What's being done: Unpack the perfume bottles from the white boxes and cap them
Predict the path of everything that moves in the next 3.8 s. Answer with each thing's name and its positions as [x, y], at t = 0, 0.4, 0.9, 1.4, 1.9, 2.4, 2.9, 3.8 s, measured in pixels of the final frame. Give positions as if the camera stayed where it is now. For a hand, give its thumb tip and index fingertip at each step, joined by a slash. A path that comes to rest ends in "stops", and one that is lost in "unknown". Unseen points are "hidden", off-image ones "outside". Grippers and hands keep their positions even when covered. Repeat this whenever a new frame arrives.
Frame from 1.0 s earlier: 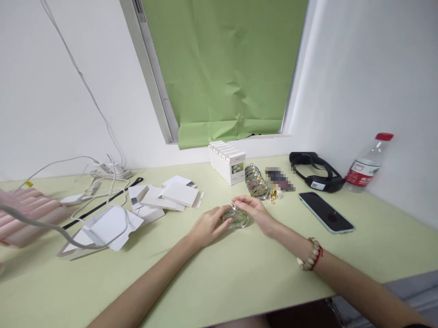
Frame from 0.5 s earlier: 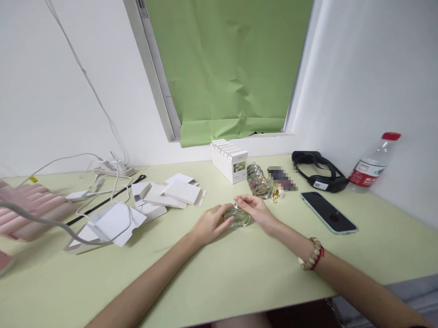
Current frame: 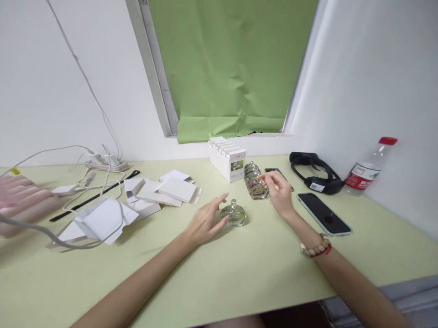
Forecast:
silver perfume cap: hidden hidden [279, 189] [276, 184] [243, 195] [236, 204] stops
left hand: [226, 217]/[228, 196] [230, 223]/[239, 204] [228, 223]/[240, 206] [228, 223]/[239, 206] [229, 222]/[234, 198] [229, 222]/[234, 200] stops
right hand: [266, 177]/[259, 179] [278, 182]/[276, 182] [275, 192]/[277, 189] [273, 179]/[273, 183] [247, 190]/[244, 190] [241, 203]/[234, 196] [241, 202]/[233, 202] [241, 210]/[236, 197]

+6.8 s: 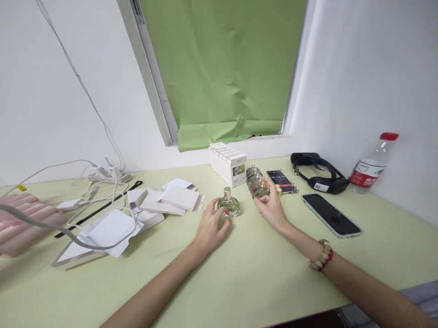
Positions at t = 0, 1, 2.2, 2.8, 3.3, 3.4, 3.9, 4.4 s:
pale green glass perfume bottle: [229, 206] [217, 193] stops
silver perfume cap: [227, 192] [215, 182] stops
amber glass perfume bottle: [260, 190] [244, 211] [232, 217] [232, 217] [235, 220] [235, 220] [239, 223] [241, 226]
left hand: [227, 218]/[230, 215] [223, 214]/[218, 196] [236, 220]/[229, 215] [236, 219]/[230, 216] [236, 222]/[235, 217] [237, 223]/[236, 218] [237, 226]/[239, 218] [239, 229]/[240, 223]
right hand: [256, 198]/[262, 179] [239, 216]/[239, 193] [241, 221]/[249, 199] [249, 212]/[246, 197] [253, 209]/[251, 198] [254, 209]/[251, 200] [246, 207]/[245, 205] [241, 210]/[239, 207]

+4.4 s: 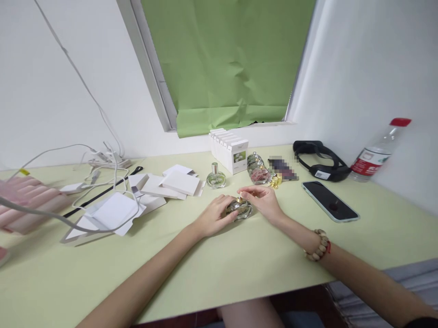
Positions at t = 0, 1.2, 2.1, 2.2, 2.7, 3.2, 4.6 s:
right hand: [240, 194]/[239, 192] [238, 199]/[234, 195] [239, 200]/[238, 196] [239, 198]/[238, 194] [238, 200]/[236, 198] [238, 202]/[248, 204] [240, 194]/[238, 192]

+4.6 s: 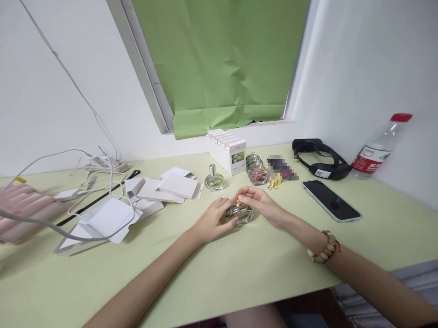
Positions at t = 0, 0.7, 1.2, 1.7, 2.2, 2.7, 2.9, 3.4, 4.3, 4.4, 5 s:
amber glass perfume bottle: [240, 213] [240, 213] [240, 213] [240, 213] [240, 213] [240, 213] [241, 214] [240, 214] [241, 214] [240, 214] [222, 193]
gold perfume cap: hidden hidden hidden [281, 177] [282, 179] [271, 169] [254, 180] [240, 196] [239, 202] [239, 201] [221, 182]
left hand: [238, 219]/[240, 205] [239, 218]/[239, 210] [238, 218]/[239, 211] [238, 217]/[238, 212] [238, 218]/[238, 211] [239, 218]/[237, 212] [239, 219]/[237, 213] [239, 219]/[238, 212] [239, 219]/[236, 214] [239, 219]/[236, 214] [220, 197]/[217, 185]
right hand: [239, 197]/[237, 195] [255, 179]/[252, 180] [282, 174]/[276, 167] [279, 176]/[277, 176] [282, 182]/[281, 181] [275, 166]/[271, 163] [258, 172]/[252, 173] [245, 191]/[241, 187] [244, 197]/[239, 200] [245, 197]/[239, 201] [244, 201]/[234, 191]

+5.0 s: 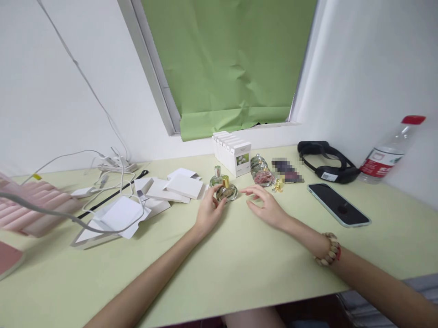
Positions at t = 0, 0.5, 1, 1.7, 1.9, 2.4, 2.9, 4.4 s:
amber glass perfume bottle: [227, 193] [222, 188] stops
gold perfume cap: [226, 182] [220, 177] stops
pink glass perfume bottle: [264, 178] [264, 178] [263, 176] [251, 187] [244, 195] [245, 209] stops
left hand: [225, 198]/[222, 186] [217, 198]/[220, 195] [224, 200]/[226, 192] [231, 208]/[236, 201] [231, 209]/[238, 198] [241, 216]/[239, 209] [241, 217]/[236, 217] [241, 218]/[235, 218]
right hand: [249, 202]/[239, 191] [250, 202]/[242, 199] [256, 197]/[251, 186] [256, 194]/[255, 174] [251, 197]/[249, 182] [249, 197]/[246, 206] [276, 189]/[267, 184] [267, 197]/[258, 187]

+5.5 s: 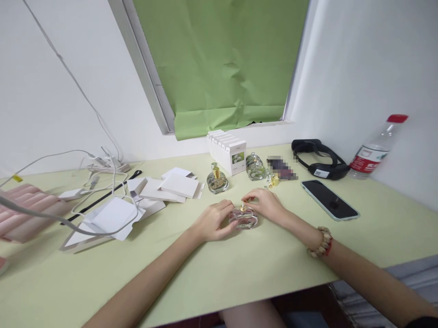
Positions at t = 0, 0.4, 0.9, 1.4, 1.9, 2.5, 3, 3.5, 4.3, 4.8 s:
left hand: [238, 222]/[235, 219] [238, 222]/[234, 219] [238, 223]/[233, 219] [238, 222]/[237, 216] [238, 222]/[236, 217] [239, 222]/[236, 219] [239, 222]/[241, 209] [238, 222]/[238, 215] [238, 222]/[234, 219] [238, 222]/[235, 218]
right hand: [244, 202]/[241, 201] [243, 198]/[238, 196] [243, 207]/[241, 204] [243, 211]/[240, 206] [242, 211]/[241, 206] [252, 184]/[246, 182] [258, 183]/[255, 176] [242, 203]/[239, 204] [243, 204]/[242, 203] [243, 203]/[242, 201]

